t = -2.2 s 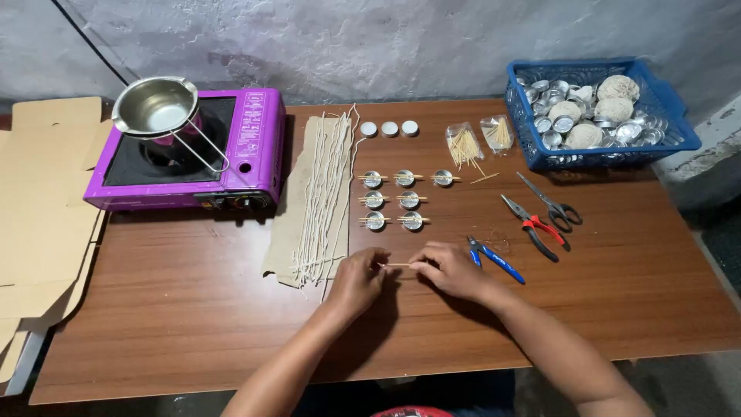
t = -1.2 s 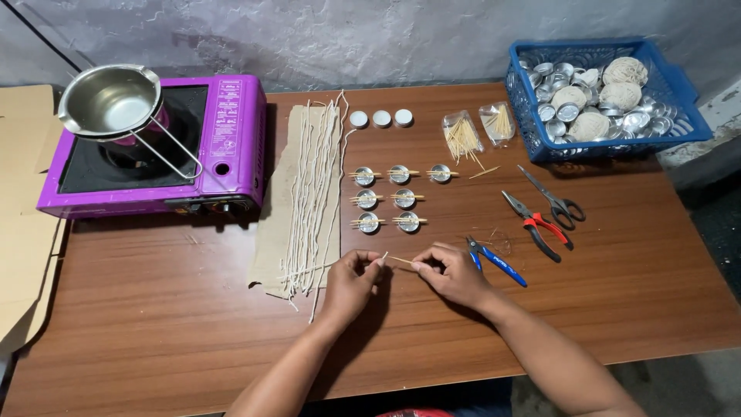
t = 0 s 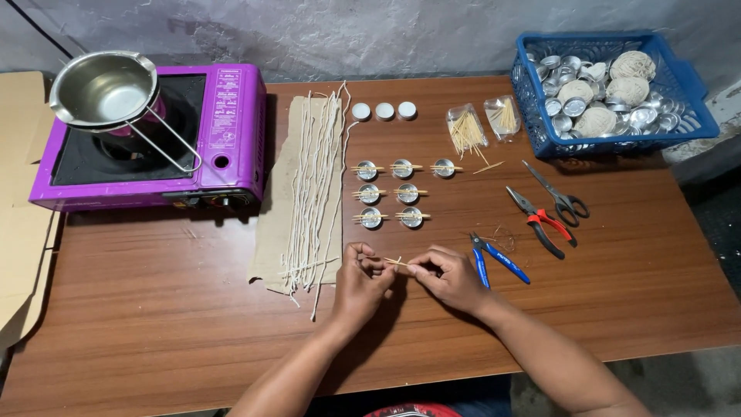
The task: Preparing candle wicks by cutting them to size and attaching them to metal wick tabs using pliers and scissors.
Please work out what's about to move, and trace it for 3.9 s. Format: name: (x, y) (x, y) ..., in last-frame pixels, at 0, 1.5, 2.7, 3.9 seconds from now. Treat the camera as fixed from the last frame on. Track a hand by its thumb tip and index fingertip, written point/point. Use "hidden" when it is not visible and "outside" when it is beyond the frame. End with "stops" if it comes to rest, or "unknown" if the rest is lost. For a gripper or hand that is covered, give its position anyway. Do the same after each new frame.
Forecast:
left hand: (396, 270)/(373, 257) (401, 274)/(397, 266) (394, 273)/(395, 267) (387, 267)/(388, 266)

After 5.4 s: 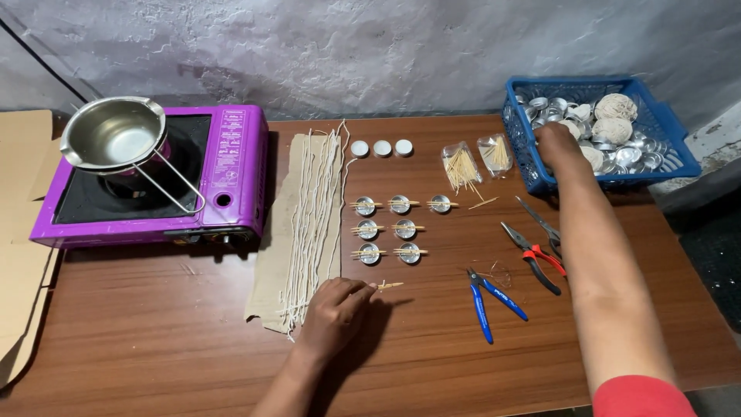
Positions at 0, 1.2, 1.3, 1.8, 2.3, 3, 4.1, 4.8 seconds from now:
pair of wooden toothpicks: (387, 285) (387, 301) (388, 300) (390, 299) (433, 256) (446, 231) stops
short white wick piece: (382, 285) (383, 300) (384, 300) (387, 299) (428, 256) (442, 232) stops
length of white wick string: (295, 308) (295, 308) (295, 308) (295, 308) (295, 308) (295, 308) (316, 305) (338, 302)
left hand: (375, 296)/(373, 287) (370, 296)/(375, 299) (370, 297)/(375, 298) (376, 297)/(380, 298) (378, 298)/(383, 293) (379, 300)/(380, 292) (313, 307)/(312, 307) (339, 306)/(343, 301)
right hand: (550, 148)/(535, 156) (439, 249)/(443, 221) (438, 249)/(443, 220) (422, 277)/(420, 270) (447, 259)/(444, 254) (457, 233)/(455, 225) (567, 246)/(559, 238) (564, 248)/(560, 231)

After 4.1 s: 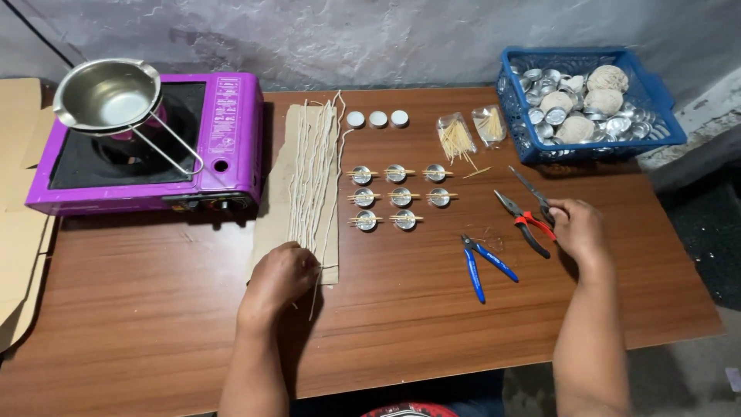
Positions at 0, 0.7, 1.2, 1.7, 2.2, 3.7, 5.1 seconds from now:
black-handled scissors: (542, 200) (542, 197) (554, 180) (536, 218) (408, 307) (395, 309) (549, 196)
length of white wick string: (315, 269) (337, 264) (349, 266) (356, 268) (359, 265) (349, 280) (309, 262)
left hand: (312, 270)/(311, 270) (338, 267)/(341, 263) (357, 270)/(354, 270) (365, 269)/(359, 268) (366, 267)/(365, 264) (373, 285)/(365, 293) (375, 274)/(379, 267)
right hand: (556, 210)/(549, 204) (553, 214)/(549, 199) (558, 202)/(561, 183) (540, 241)/(533, 221) (410, 322)/(397, 314) (395, 329)/(389, 327) (554, 205)/(550, 194)

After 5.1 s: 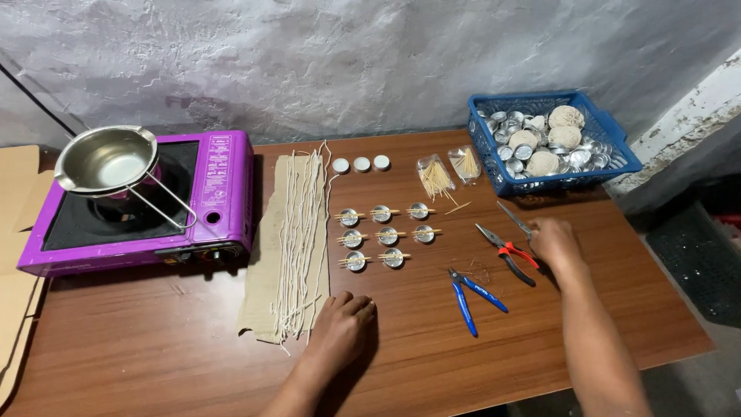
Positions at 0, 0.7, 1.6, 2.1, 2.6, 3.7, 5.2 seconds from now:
pair of wooden toothpicks: hidden (445, 195) (417, 260) (390, 302) (389, 304) (374, 306) (377, 304)
thin copper wire: (478, 273) (478, 273) (478, 273) (478, 273) (478, 273) hidden (466, 261)
left hand: (368, 316)/(372, 308) (369, 314)/(372, 301) (378, 309)/(378, 295) (378, 301)/(378, 299) (381, 302)/(379, 298) (368, 311)/(367, 307) (369, 310)/(369, 307)
right hand: (535, 236)/(529, 226) (442, 194)/(449, 206) (426, 270)/(426, 271) (397, 303)/(395, 307) (393, 308)/(385, 303) (445, 276)/(440, 269) (464, 283)/(464, 283)

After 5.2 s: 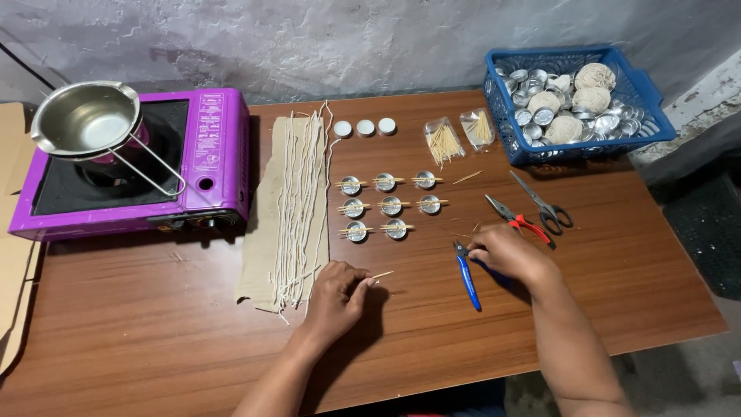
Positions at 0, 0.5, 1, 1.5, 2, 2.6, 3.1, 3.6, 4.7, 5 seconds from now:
pair of wooden toothpicks: (379, 276) (381, 275) (389, 278) (393, 284) (394, 299) (389, 295) (398, 293) (399, 308) (398, 309) (389, 296)
thin copper wire: (475, 233) (483, 252) (396, 300) (394, 300) (394, 282) (387, 288) (394, 287) (395, 301) (385, 297) (386, 298)
left hand: (370, 281)/(371, 278) (374, 281)/(376, 279) (382, 286)/(384, 281) (382, 290)/(384, 287) (385, 300)/(386, 301) (386, 297)/(386, 296) (389, 295)/(389, 297) (395, 313)/(392, 315) (388, 314)/(388, 317) (381, 295)/(386, 303)
right hand: (471, 255)/(471, 255) (489, 260)/(487, 255) (393, 287)/(388, 284) (389, 294)/(386, 291) (397, 299)/(398, 297) (392, 301)/(391, 298) (399, 293)/(394, 291) (401, 301)/(408, 301) (398, 298)/(393, 299) (394, 298)/(390, 295)

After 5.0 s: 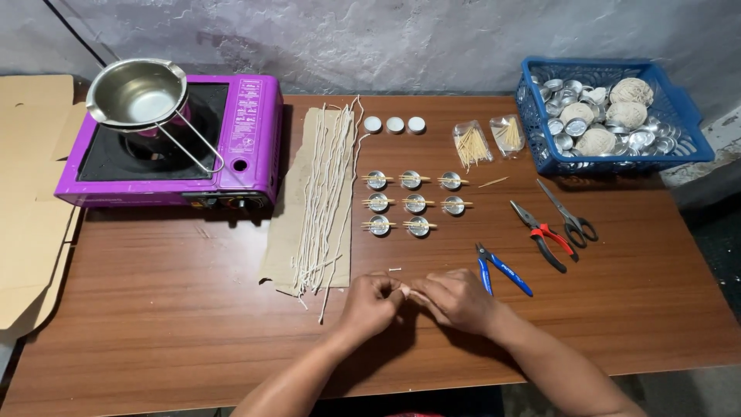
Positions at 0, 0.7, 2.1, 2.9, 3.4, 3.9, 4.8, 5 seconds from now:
pair of wooden toothpicks: (409, 291) (414, 278) (406, 299) (416, 281) (415, 283) (409, 276) (407, 272) (407, 270)
thin copper wire: (406, 292) (410, 292) (415, 315) (430, 302) (424, 292) (426, 276) (434, 277) (436, 271)
blue-handled wire cutters: (493, 268) (493, 268) (493, 268) (493, 268) (493, 268) (493, 268) (507, 284) (454, 315)
left hand: (401, 289)/(405, 297) (405, 281)/(408, 285) (405, 290)/(403, 293) (408, 292)/(410, 285) (409, 290)/(412, 288) (405, 285)/(405, 282) stops
right hand: (415, 292)/(411, 289) (417, 289)/(416, 279) (413, 291)/(406, 288) (421, 280)/(416, 280) (419, 284)/(414, 283) (431, 277)/(426, 271) (521, 299)/(492, 283) (465, 315)/(436, 313)

